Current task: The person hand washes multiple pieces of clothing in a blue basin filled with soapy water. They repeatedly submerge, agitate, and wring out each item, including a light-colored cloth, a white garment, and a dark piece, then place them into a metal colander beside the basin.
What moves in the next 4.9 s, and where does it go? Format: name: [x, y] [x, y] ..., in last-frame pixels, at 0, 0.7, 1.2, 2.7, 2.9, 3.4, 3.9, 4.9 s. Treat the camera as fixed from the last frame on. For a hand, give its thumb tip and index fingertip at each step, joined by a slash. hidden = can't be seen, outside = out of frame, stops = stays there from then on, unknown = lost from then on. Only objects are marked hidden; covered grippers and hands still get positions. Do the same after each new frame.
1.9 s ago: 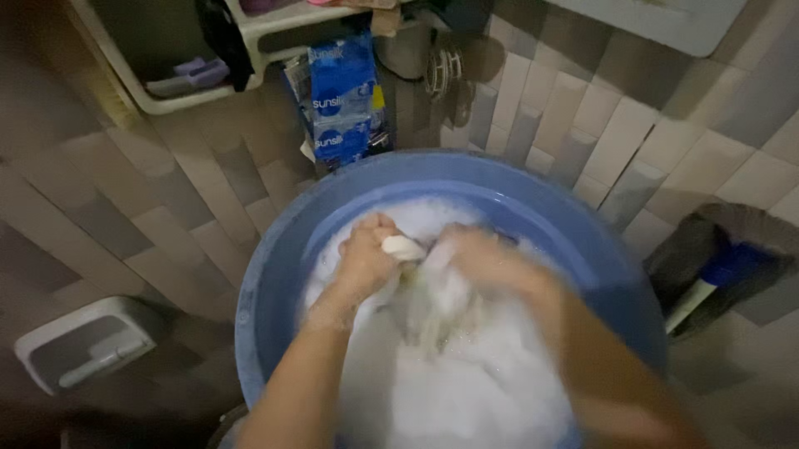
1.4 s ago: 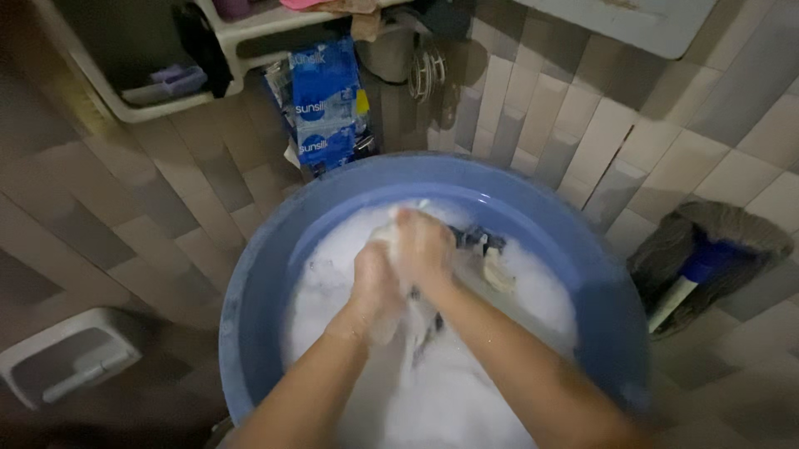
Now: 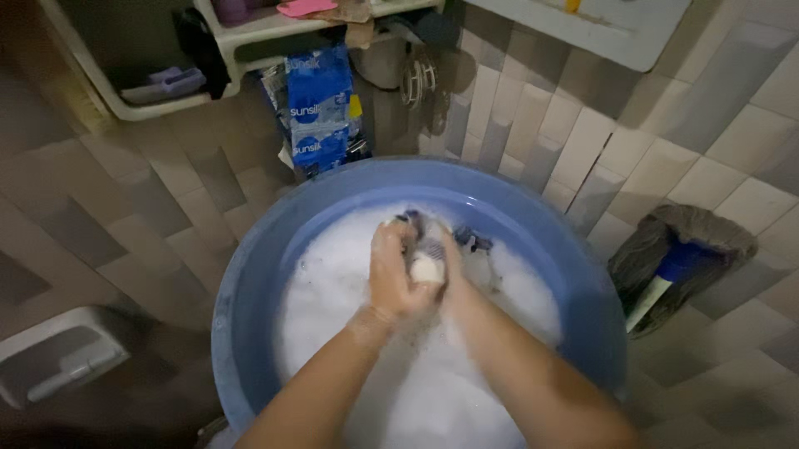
pale yellow printed garment: [424, 256] [423, 254] [408, 260] [469, 284] [485, 275] [406, 266] [374, 269] [390, 254]
left hand: [430, 270]/[411, 237] [409, 243]/[393, 234] [403, 246]/[413, 252] [436, 364]/[431, 347] [426, 302]/[417, 289] [363, 214]/[359, 218] [307, 210]/[309, 204] [378, 230]/[356, 192]
right hand: [420, 220]/[405, 227] [437, 225]/[436, 225] [400, 244]/[407, 252] [472, 275]/[483, 262] [481, 237]/[483, 232] [439, 242]/[436, 226] [438, 313]/[438, 286] [450, 239]/[471, 239]

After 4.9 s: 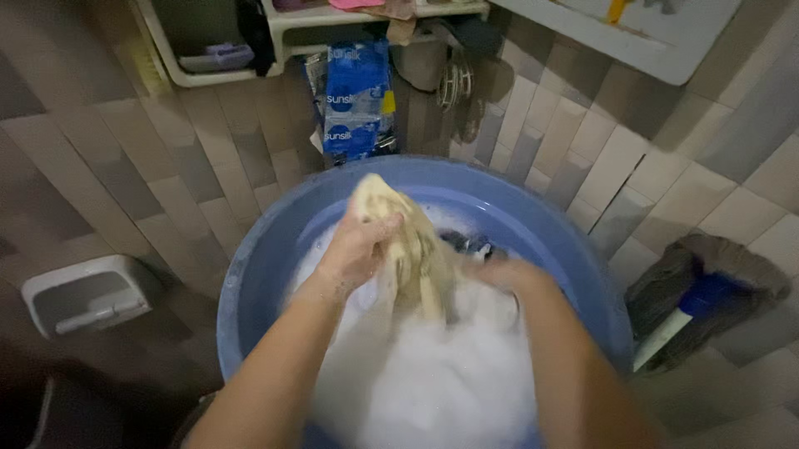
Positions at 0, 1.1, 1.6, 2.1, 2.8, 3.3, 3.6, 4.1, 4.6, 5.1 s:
pale yellow printed garment: [402, 243] [408, 255] [408, 227] [361, 236] [431, 247] [382, 275] [399, 266] [434, 278] [368, 256] [325, 240]
left hand: [393, 218]/[378, 181] [388, 211]/[425, 216] [381, 185]/[422, 194] [352, 203]/[357, 183] [431, 224]/[446, 210] [398, 231]/[394, 206] [385, 230]/[372, 212] [397, 315]/[432, 289] [360, 230]/[384, 211] [295, 200]/[330, 182]
right hand: [464, 242]/[485, 246] [406, 230]/[410, 208] [400, 256]/[404, 258] [397, 323]/[405, 326] [450, 211]/[440, 218] [428, 317]/[416, 289] [440, 247]/[436, 240] [460, 229]/[465, 221] [457, 321]/[465, 313] [410, 319]/[406, 308]

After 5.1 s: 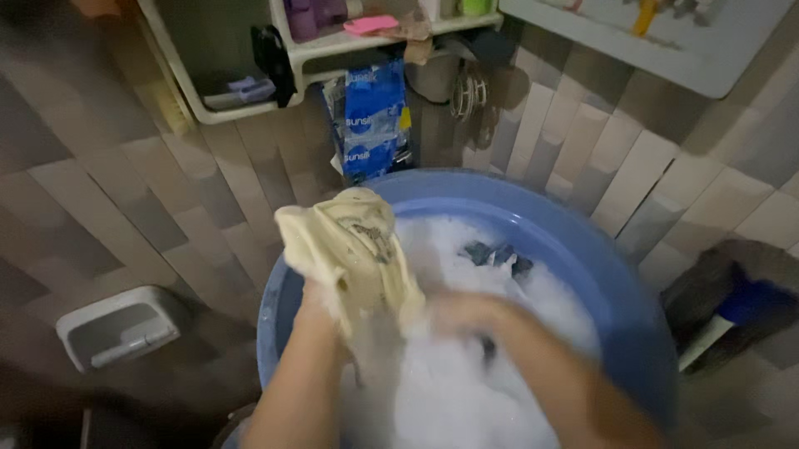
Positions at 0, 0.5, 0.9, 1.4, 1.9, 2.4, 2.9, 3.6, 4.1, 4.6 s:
pale yellow printed garment: [355, 259] [443, 289] [428, 284] [418, 274] [369, 256] [423, 280] [427, 280] [363, 256] [406, 260] [408, 268]
left hand: [323, 221]/[356, 201] [416, 235]/[458, 246] [398, 237]/[442, 252] [380, 224]/[420, 236] [329, 214]/[370, 219] [404, 228]/[448, 233] [409, 234]/[449, 245] [314, 211]/[346, 227] [398, 225]/[434, 232] [404, 230]/[436, 234]
right hand: [439, 331]/[433, 320] [439, 254]/[446, 244] [446, 239]/[450, 238] [472, 229]/[483, 239] [432, 289]/[434, 296] [438, 237]/[435, 250] [447, 228]/[446, 244] [428, 267]/[426, 274] [427, 258]/[426, 258] [421, 250]/[417, 257]

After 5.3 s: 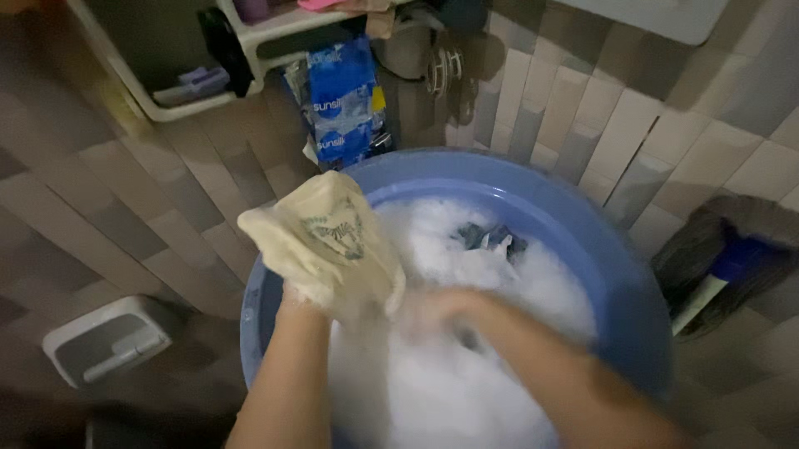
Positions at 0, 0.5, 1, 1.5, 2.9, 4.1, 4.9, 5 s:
pale yellow printed garment: [327, 243] [400, 276] [365, 251] [382, 249] [422, 276] [347, 239] [390, 284] [402, 283]
left hand: [306, 208]/[337, 197] [397, 244]/[422, 241] [368, 219]/[389, 212] [399, 252]/[403, 240] [388, 225]/[453, 234] [357, 229]/[339, 187] [409, 230]/[420, 220] [419, 238]/[429, 231]
right hand: [409, 325]/[410, 329] [424, 239]/[421, 241] [387, 301]/[386, 284] [424, 282]/[424, 278] [413, 248]/[417, 239] [481, 319]/[482, 295] [390, 256]/[393, 255] [410, 225]/[411, 230]

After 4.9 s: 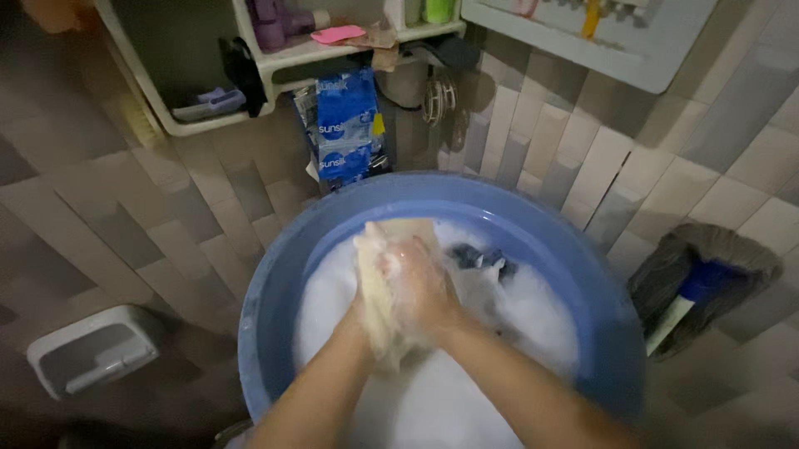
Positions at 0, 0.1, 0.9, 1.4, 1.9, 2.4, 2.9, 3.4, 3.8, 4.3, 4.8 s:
pale yellow printed garment: [387, 287] [398, 287] [358, 265] [367, 272] [406, 284] [370, 271] [336, 266] [402, 277] [404, 271] [351, 278] [366, 282]
left hand: [408, 236]/[417, 228] [416, 243]/[425, 239] [342, 209]/[364, 201] [341, 217]/[366, 208] [401, 238]/[429, 242] [362, 222]/[397, 227] [290, 204]/[338, 203] [390, 235]/[420, 234] [371, 222]/[418, 235] [300, 230]/[345, 226] [331, 232]/[372, 239]
right hand: [388, 260]/[391, 260] [408, 233]/[408, 238] [450, 338]/[463, 333] [411, 253]/[416, 257] [404, 233]/[411, 235] [361, 281]/[371, 279] [423, 339]/[421, 335] [428, 242]/[427, 249] [440, 228]/[444, 239] [420, 314]/[428, 318] [395, 255]/[396, 248]

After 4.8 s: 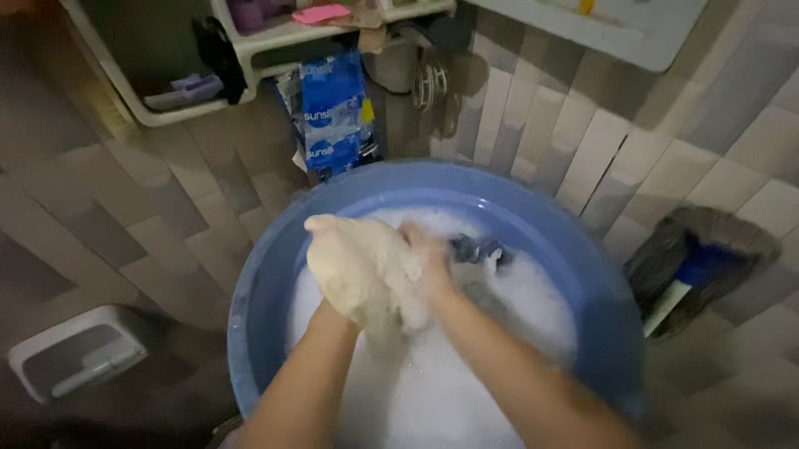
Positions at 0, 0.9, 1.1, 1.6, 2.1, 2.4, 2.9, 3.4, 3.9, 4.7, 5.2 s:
pale yellow printed garment: [367, 272] [370, 299] [368, 290] [393, 264] [425, 287] [418, 265] [381, 278] [374, 247] [414, 276] [367, 233] [415, 258]
left hand: [330, 219]/[373, 226] [389, 288]/[373, 287] [394, 344]/[380, 329] [407, 233]/[411, 222] [410, 231]/[430, 238] [388, 217]/[420, 230] [393, 299]/[371, 274] [367, 215]/[387, 216] [400, 228]/[416, 232] [352, 205]/[363, 204] [390, 215]/[422, 227]
right hand: [398, 243]/[398, 235] [468, 314]/[467, 310] [462, 337]/[462, 333] [394, 265]/[398, 254] [399, 249]/[407, 242] [418, 231]/[428, 220] [456, 344]/[465, 333] [381, 246]/[393, 240] [422, 213]/[418, 242] [411, 301]/[424, 311] [435, 219]/[432, 221]

